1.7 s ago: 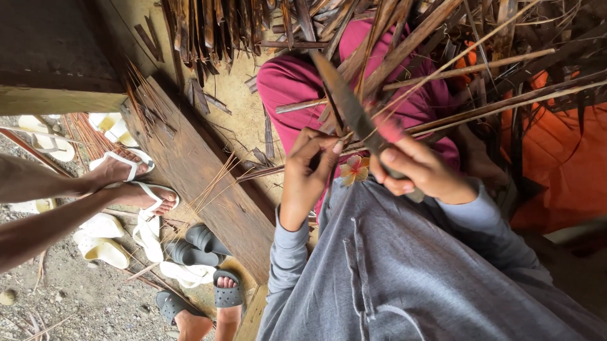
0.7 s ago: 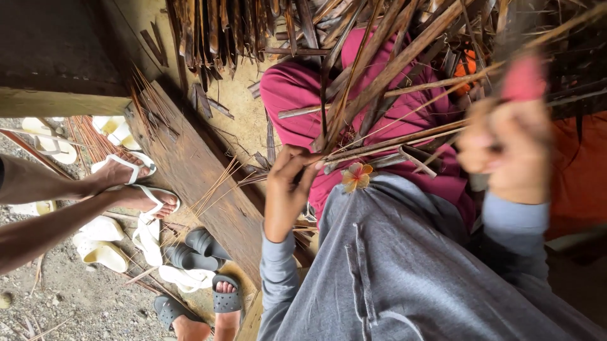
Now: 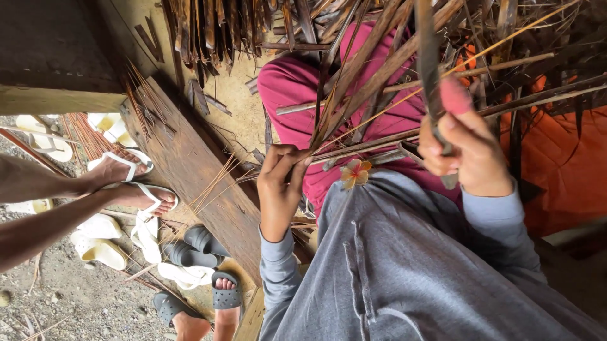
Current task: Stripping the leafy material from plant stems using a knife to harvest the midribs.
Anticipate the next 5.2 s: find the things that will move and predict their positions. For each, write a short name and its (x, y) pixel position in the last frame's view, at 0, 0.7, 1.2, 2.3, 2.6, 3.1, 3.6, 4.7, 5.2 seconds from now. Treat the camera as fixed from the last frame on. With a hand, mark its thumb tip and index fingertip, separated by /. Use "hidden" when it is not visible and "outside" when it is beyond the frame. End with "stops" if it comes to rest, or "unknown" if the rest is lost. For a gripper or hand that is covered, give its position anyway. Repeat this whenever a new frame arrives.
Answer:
knife with worn steel blade: (432, 90) (526, 82) hidden (434, 88) (423, 92) (398, 111) (384, 121) (424, 97) (454, 91)
thin yellowish palm midrib: (432, 83) (430, 83) (413, 59) (416, 81) (420, 82) (447, 92) (445, 85) (446, 88) (437, 92)
left hand: (308, 159)/(310, 150) (271, 151)/(270, 150) (234, 141)/(237, 135) (247, 151)/(250, 148) (269, 144)/(254, 128) (336, 134)/(344, 129) (340, 148)/(349, 161) (331, 163)/(322, 172) (325, 170)/(315, 177)
right hand: (442, 126)/(425, 86) (535, 97)/(537, 57) unknown

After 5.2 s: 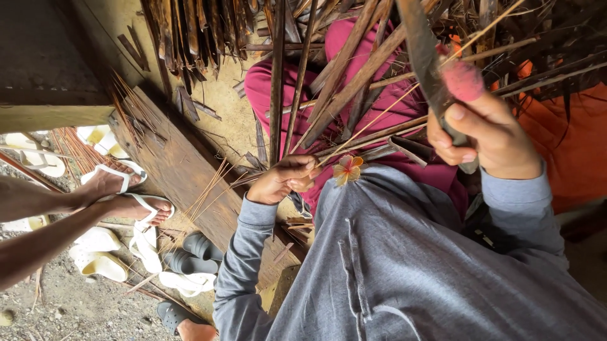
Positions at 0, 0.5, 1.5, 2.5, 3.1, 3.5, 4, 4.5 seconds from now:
knife with worn steel blade: (432, 83) (396, 98) (341, 120) (394, 98) (363, 114) (412, 78) (529, 34) (439, 75)
thin yellowish palm midrib: (417, 85) (417, 122) (386, 72) (411, 83) (392, 87) (411, 72) (407, 81) (373, 100)
left hand: (313, 170)/(304, 177) (278, 165)/(278, 173) (338, 148)/(325, 136) (331, 167)/(338, 172) (322, 168)/(328, 182) (312, 171)/(318, 186) (300, 171)/(306, 186) (189, 130)/(207, 135)

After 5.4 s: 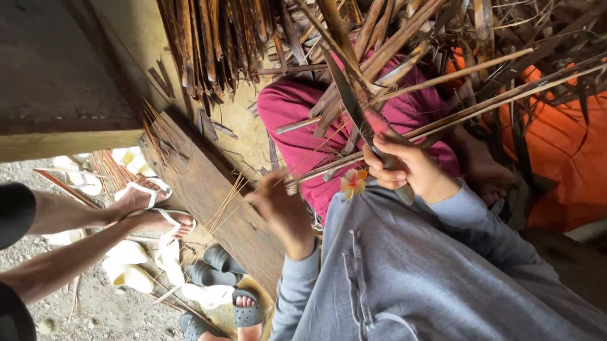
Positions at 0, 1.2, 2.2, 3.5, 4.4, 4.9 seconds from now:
knife with worn steel blade: (362, 125) (385, 112) (349, 139) (518, 69) (372, 123) (437, 127)
thin yellowish palm midrib: (332, 137) (362, 138) (356, 133) (388, 115) (371, 119) (219, 209)
left hand: (251, 201)/(281, 187) (329, 178)/(335, 181) (327, 171)/(332, 165) (311, 179)/(319, 189) (340, 167)/(349, 167) (241, 189)/(245, 183)
right hand: (377, 143)/(359, 130) (401, 130)/(384, 119) (373, 157)/(355, 154) (513, 69)/(505, 78) (388, 144)/(370, 118) unknown

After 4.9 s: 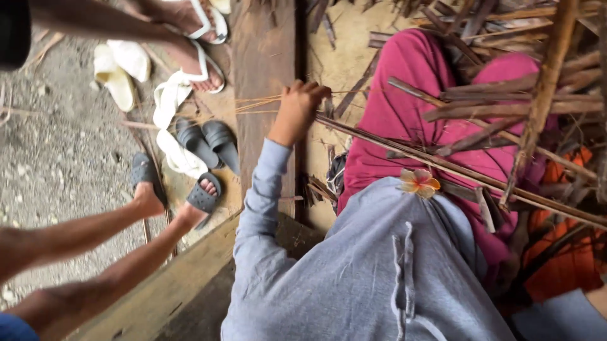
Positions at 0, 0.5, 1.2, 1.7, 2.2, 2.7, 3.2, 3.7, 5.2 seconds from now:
knife with worn steel blade: (559, 205) (589, 249) outside (475, 179) (522, 200) (489, 143) outside outside (601, 174)
dried brown palm leaflet: (545, 95) (545, 95) (531, 103) (543, 102) (548, 79) (588, 126) (575, 142) (600, 178) (580, 159)
left hand: (319, 99)/(327, 97) (278, 103)/(279, 89) (495, 181)/(496, 176) (441, 157)/(448, 158) (459, 130)/(462, 140) (438, 147)/(455, 144) (375, 132)/(391, 131) (299, 83)/(307, 79) (450, 140)/(459, 144)

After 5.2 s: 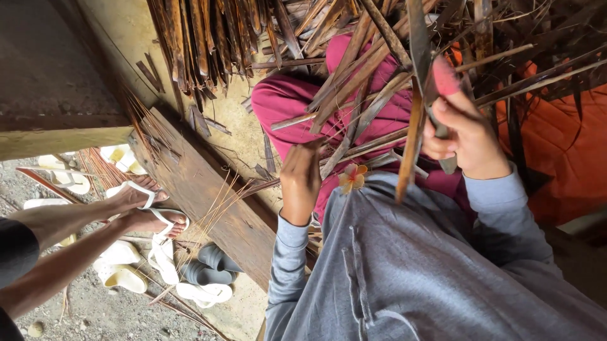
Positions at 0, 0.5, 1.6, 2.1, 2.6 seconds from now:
knife with worn steel blade: (427, 83) (346, 133) (507, 64) outside hidden
dried brown palm leaflet: (398, 90) (401, 95) (393, 90) (427, 86) hidden
left hand: (317, 149)/(324, 147) (327, 146)/(336, 135) (236, 162)/(230, 159) (198, 173)/(196, 167) (149, 190)/(176, 206)
right hand: (438, 105)/(425, 67) (369, 154)/(345, 125) (513, 70)/(526, 32) outside unknown

